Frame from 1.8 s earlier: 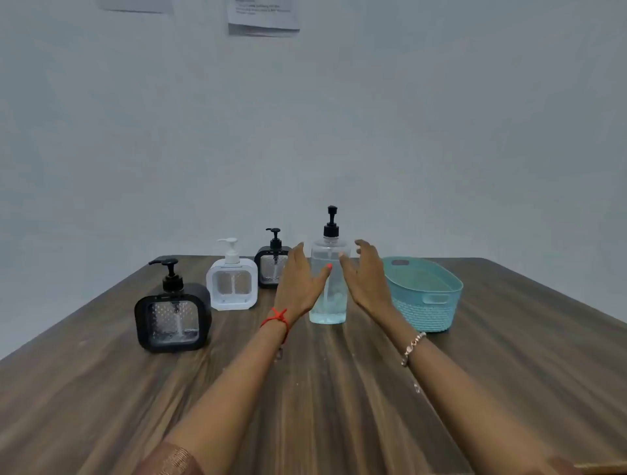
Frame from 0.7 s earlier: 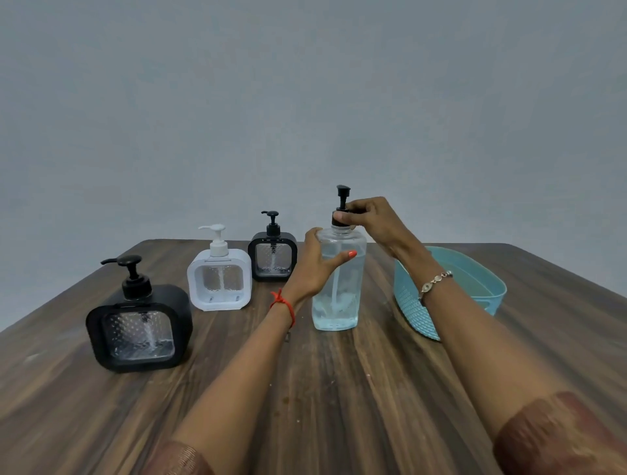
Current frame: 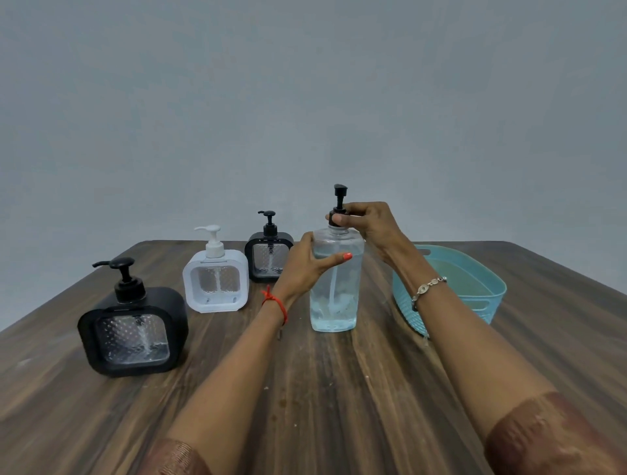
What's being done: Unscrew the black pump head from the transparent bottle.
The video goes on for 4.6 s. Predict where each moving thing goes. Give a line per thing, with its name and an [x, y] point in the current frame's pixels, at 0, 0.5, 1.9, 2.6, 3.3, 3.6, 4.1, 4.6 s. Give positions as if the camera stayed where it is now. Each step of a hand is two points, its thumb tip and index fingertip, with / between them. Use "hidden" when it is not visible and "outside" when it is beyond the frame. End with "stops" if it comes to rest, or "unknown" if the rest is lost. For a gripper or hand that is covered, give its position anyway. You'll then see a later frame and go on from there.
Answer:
black pump head with long tube: [338, 214] [341, 216] [342, 214] [340, 205] [412, 105] [427, 95] [424, 97] [460, 80]
right hand: [331, 220]/[330, 215] [332, 225]/[332, 215] [325, 223]/[338, 214] [334, 215]/[336, 204] [394, 105]/[400, 106] [406, 92]/[412, 94] [406, 95]/[413, 95] [443, 75]/[439, 88]

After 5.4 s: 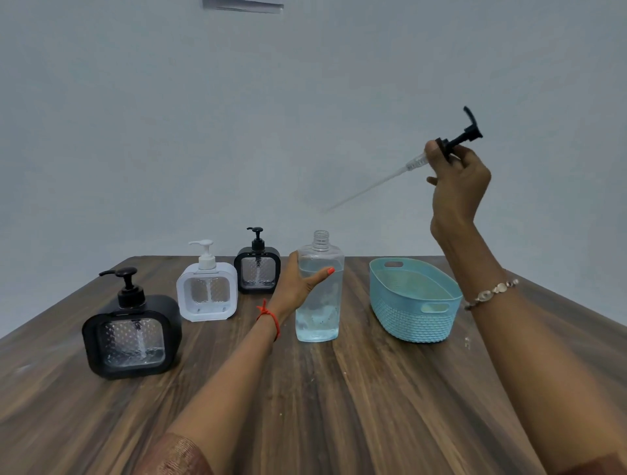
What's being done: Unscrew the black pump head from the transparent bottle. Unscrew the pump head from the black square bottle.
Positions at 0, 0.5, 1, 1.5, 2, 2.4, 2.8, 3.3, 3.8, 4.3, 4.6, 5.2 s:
black pump head with long tube: [441, 150] [368, 357] [330, 373] stops
black square bottle: [132, 337] [132, 337] [132, 337] [132, 337] [151, 336] [233, 337] [256, 343] [257, 349] [254, 345] [248, 349] [251, 347] [253, 350]
black pump head with short tube: [130, 292] [130, 292] [130, 292] [130, 292] [154, 286] [238, 284] [253, 295] [258, 299] [254, 298] stops
left hand: [333, 267]/[316, 250] [316, 285]/[302, 276] [281, 292]/[278, 284] [100, 286]/[77, 268] [146, 337]/[134, 307] [234, 333]/[225, 306] [249, 347]/[250, 312] [249, 354]/[250, 311] [248, 350]/[247, 311] [243, 357]/[246, 313] [244, 352]/[246, 312] [248, 356]/[248, 315]
right hand: [426, 145]/[433, 144] [372, 347]/[349, 327] [361, 318]/[332, 310] [137, 331]/[168, 287] [166, 319]/[178, 290] [216, 301]/[244, 303] [240, 311]/[269, 309] [259, 314]/[247, 302] [236, 310]/[260, 311] [235, 316]/[247, 299] [251, 315]/[255, 288] [239, 312]/[253, 293]

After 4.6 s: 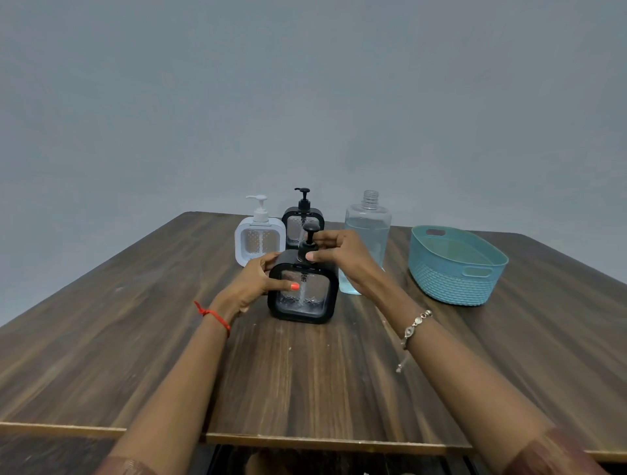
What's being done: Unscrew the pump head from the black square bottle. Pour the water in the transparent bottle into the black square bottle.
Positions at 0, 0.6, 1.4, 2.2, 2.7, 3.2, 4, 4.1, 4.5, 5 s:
tall transparent bottle: [367, 241] [367, 241] [367, 241] [367, 241] [367, 241] [363, 242] [361, 215] [363, 216] [372, 225] [371, 227]
black square bottle: [303, 289] [306, 291] [305, 291] [284, 271] [282, 267] [299, 237] [299, 240] [302, 241] [308, 244] [311, 247]
black pump head with short tube: [309, 244] [309, 246] [335, 199] [329, 309] [294, 288] stops
left hand: [298, 291]/[298, 260] [303, 293]/[300, 263] [302, 293]/[298, 261] [282, 270]/[268, 244] [280, 266]/[266, 242] [301, 236]/[282, 213] [309, 235]/[281, 218] [312, 237]/[284, 219] [320, 241]/[289, 223] [323, 245]/[295, 228]
right hand: [307, 259]/[309, 238] [298, 255]/[308, 242] [321, 204]/[327, 198] [339, 318]/[316, 296] [372, 267]/[372, 249] [346, 247]/[359, 228] [348, 234]/[364, 188] [353, 237]/[365, 190] [365, 244]/[369, 197] [368, 247]/[366, 201]

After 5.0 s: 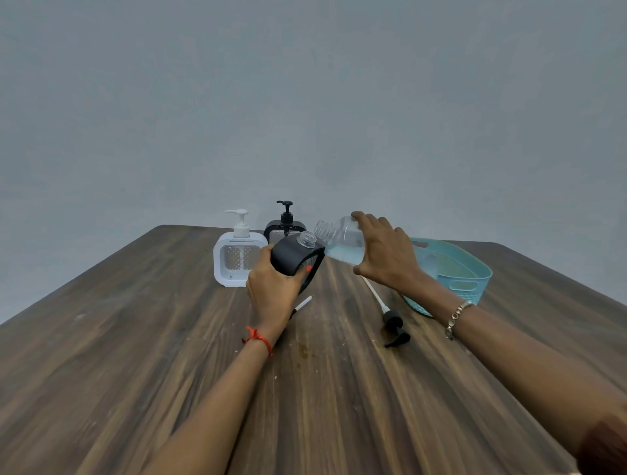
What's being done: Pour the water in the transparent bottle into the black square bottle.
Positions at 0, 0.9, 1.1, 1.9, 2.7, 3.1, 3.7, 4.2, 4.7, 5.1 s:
tall transparent bottle: [361, 246] [373, 248] [374, 248] [372, 248] [372, 247] stops

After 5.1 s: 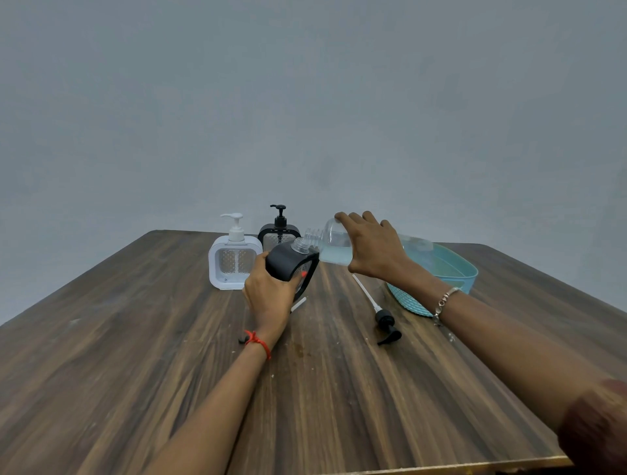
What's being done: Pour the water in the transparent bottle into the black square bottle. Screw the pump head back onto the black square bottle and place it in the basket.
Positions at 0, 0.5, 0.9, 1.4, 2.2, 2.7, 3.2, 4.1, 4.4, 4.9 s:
tall transparent bottle: [360, 246] [359, 246] [361, 249] [352, 249] [345, 265] [351, 264] stops
black square bottle: [292, 269] [292, 270] [292, 271] [292, 273] [276, 269] [269, 270] [264, 271] [296, 278] stops
black pump head with short tube: [296, 306] [296, 306] [296, 306] [296, 306] [296, 306] [296, 306] [286, 272] [301, 207] [295, 234] [296, 235]
left hand: [305, 269]/[274, 253] [305, 269]/[275, 254] [306, 270]/[275, 254] [305, 270]/[275, 252] [286, 261]/[259, 246] [276, 264]/[252, 248] [271, 265]/[250, 249] [297, 274]/[281, 251] stops
right hand: [354, 258]/[337, 216] [354, 259]/[337, 216] [352, 264]/[340, 219] [339, 261]/[342, 214] [335, 268]/[345, 233] [296, 317]/[279, 308] [292, 285]/[280, 267] [294, 217]/[300, 202] [288, 240]/[296, 232] [309, 238]/[310, 241]

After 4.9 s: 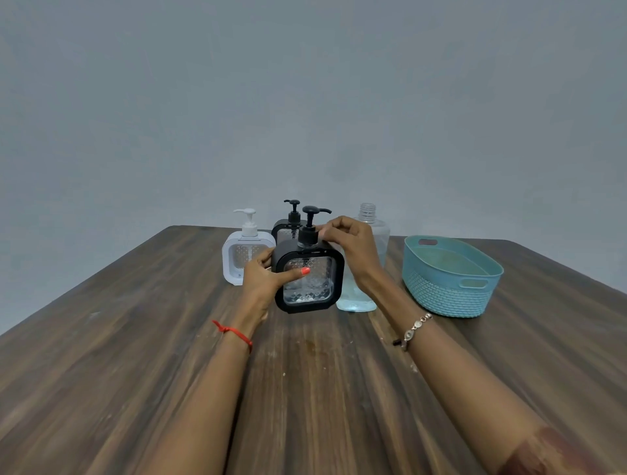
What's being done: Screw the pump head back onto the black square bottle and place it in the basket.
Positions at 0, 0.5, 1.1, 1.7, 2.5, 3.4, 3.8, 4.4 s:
black square bottle: [308, 276] [308, 277] [310, 279] [311, 282] [306, 278] [432, 247] [471, 230] [463, 264]
black pump head with short tube: [309, 231] [307, 232] [310, 234] [319, 235] [309, 233] [435, 195] [479, 189] [467, 242]
left hand: [308, 273]/[293, 250] [308, 272]/[294, 250] [309, 275]/[296, 252] [317, 277]/[301, 255] [309, 274]/[294, 253] [428, 239]/[416, 217] [469, 224]/[458, 201] [466, 262]/[459, 254]
right hand: [323, 234]/[323, 237] [338, 238]/[327, 220] [302, 245]/[304, 239] [302, 239]/[321, 253] [292, 237]/[310, 249] [459, 248]/[460, 214] [498, 234]/[498, 200] [486, 270]/[476, 248]

